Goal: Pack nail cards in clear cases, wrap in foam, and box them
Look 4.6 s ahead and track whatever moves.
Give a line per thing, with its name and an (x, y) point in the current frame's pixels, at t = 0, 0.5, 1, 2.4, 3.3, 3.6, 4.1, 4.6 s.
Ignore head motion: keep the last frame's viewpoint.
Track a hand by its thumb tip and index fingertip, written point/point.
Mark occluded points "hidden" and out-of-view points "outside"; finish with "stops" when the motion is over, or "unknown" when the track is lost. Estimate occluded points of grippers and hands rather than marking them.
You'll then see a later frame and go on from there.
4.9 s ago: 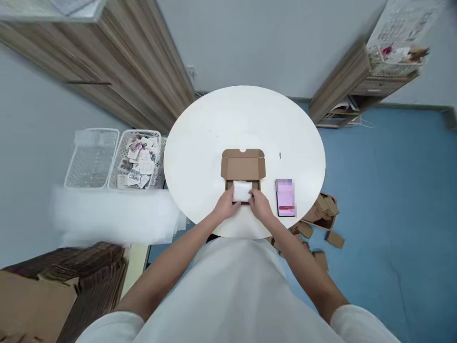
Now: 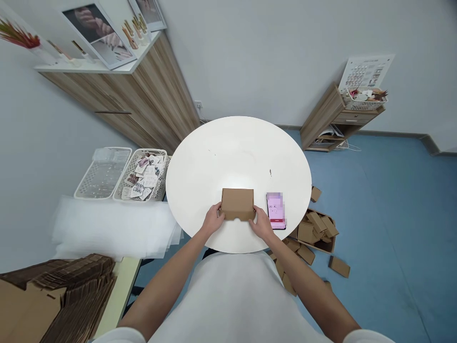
brown cardboard mailer box: (238, 204) (236, 207) (235, 207) (230, 206) stops
left hand: (222, 214)/(224, 203) (223, 224)/(225, 212) (219, 214)/(220, 205) (211, 206)/(217, 198) (213, 198)/(216, 199) (214, 202)/(216, 194) (213, 204)/(217, 196) (214, 209)/(217, 204)
right hand: (251, 220)/(252, 207) (252, 221)/(250, 208) (251, 212)/(250, 203) (249, 206)/(248, 200) (248, 205)/(246, 202) (246, 208)/(247, 201) (246, 210)/(247, 203) (246, 216)/(248, 210)

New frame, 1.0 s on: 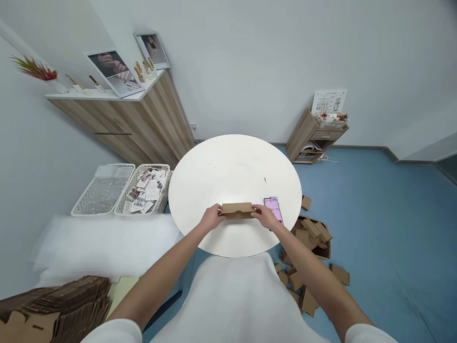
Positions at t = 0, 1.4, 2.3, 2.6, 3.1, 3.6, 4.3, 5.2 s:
brown cardboard mailer box: (238, 211) (233, 210) (232, 212) (232, 211) (232, 212) (233, 212) (238, 220) (340, 232)
left hand: (224, 218)/(223, 211) (215, 212)/(221, 204) (217, 203)/(219, 205) (218, 207)/(219, 201) (217, 210)/(220, 203) (219, 215)/(221, 210) (228, 224)/(224, 217) (330, 234)/(323, 220)
right hand: (253, 214)/(251, 207) (250, 208)/(248, 204) (249, 208)/(247, 206) (248, 211)/(248, 205) (248, 213)/(248, 207) (248, 218)/(249, 213) (251, 229)/(254, 220) (359, 245)/(359, 241)

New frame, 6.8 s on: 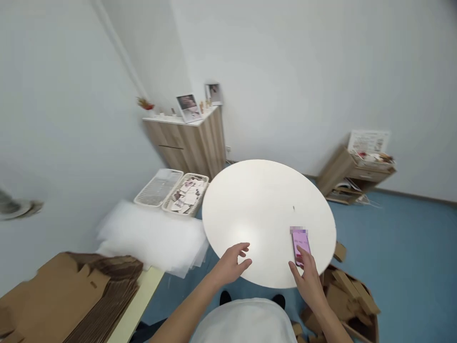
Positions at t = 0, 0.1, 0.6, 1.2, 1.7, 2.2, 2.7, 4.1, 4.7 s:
card of reddish-pink press-on nails: hidden hidden hidden hidden (185, 198) (189, 200) (184, 199) (264, 245) (266, 240)
left hand: (250, 260)/(250, 246) (233, 264)/(233, 249) (200, 256)/(201, 240) (177, 221)/(177, 216) (186, 203)/(185, 201) unknown
right hand: (293, 264)/(297, 247) (278, 262)/(281, 246) (228, 244)/(228, 230) (198, 215)/(199, 209) (193, 202)/(190, 199) (194, 203)/(193, 199) (191, 201)/(192, 197) (274, 243)/(272, 237) (276, 243)/(274, 233)

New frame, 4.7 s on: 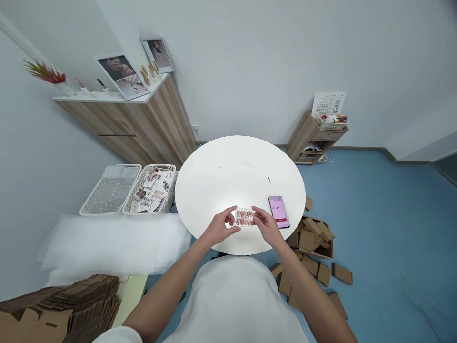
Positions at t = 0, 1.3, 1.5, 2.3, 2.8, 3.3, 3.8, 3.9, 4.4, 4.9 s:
card of reddish-pink press-on nails: (245, 217) (246, 216) (249, 216) (244, 212) (203, 200) (188, 194) stops
left hand: (239, 229)/(238, 207) (240, 224)/(239, 207) (244, 227)/(243, 208) (240, 221)/(237, 205) (198, 208)/(198, 196) (184, 202)/(183, 190) (183, 200)/(184, 190) (184, 201)/(184, 190) (184, 202)/(183, 190) (184, 204)/(180, 192)
right hand: (255, 217)/(252, 208) (253, 226)/(253, 206) (257, 226)/(255, 206) (254, 220)/(249, 203) (212, 207)/(210, 194) (195, 198)/(195, 188) (194, 197)/(194, 188) (194, 197)/(194, 189) (194, 198)/(195, 188) (195, 205)/(194, 192)

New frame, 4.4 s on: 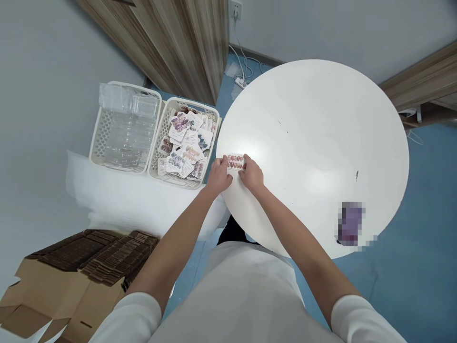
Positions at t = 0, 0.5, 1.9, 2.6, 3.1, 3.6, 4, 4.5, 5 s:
clear plastic case: hidden hidden hidden (119, 162) (121, 162) (118, 162) (112, 162) (186, 192) (325, 268)
left hand: (229, 176)/(227, 156) (231, 183)/(226, 163) (106, 169)/(101, 152) (106, 164)/(109, 157) (110, 164)/(115, 160) (105, 164)/(101, 148) (101, 160)/(95, 149) (181, 191)/(177, 175) (319, 273)/(307, 240)
right hand: (242, 172)/(243, 156) (246, 189)/(247, 169) (131, 173)/(125, 156) (126, 176)/(125, 154) (128, 177)/(127, 155) (125, 176)/(125, 152) (123, 172)/(123, 150) (200, 197)/(201, 183) (346, 276)/(338, 249)

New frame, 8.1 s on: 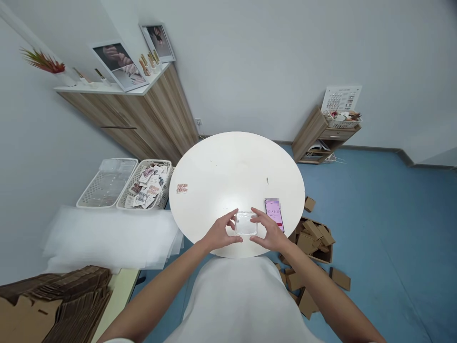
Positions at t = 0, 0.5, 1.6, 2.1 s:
left hand: (242, 241)/(240, 210) (245, 239)/(244, 213) (241, 228)/(238, 207) (238, 226)/(238, 216)
right hand: (253, 239)/(250, 223) (253, 239)/(252, 222) (252, 233)/(253, 217) (255, 218)/(252, 211)

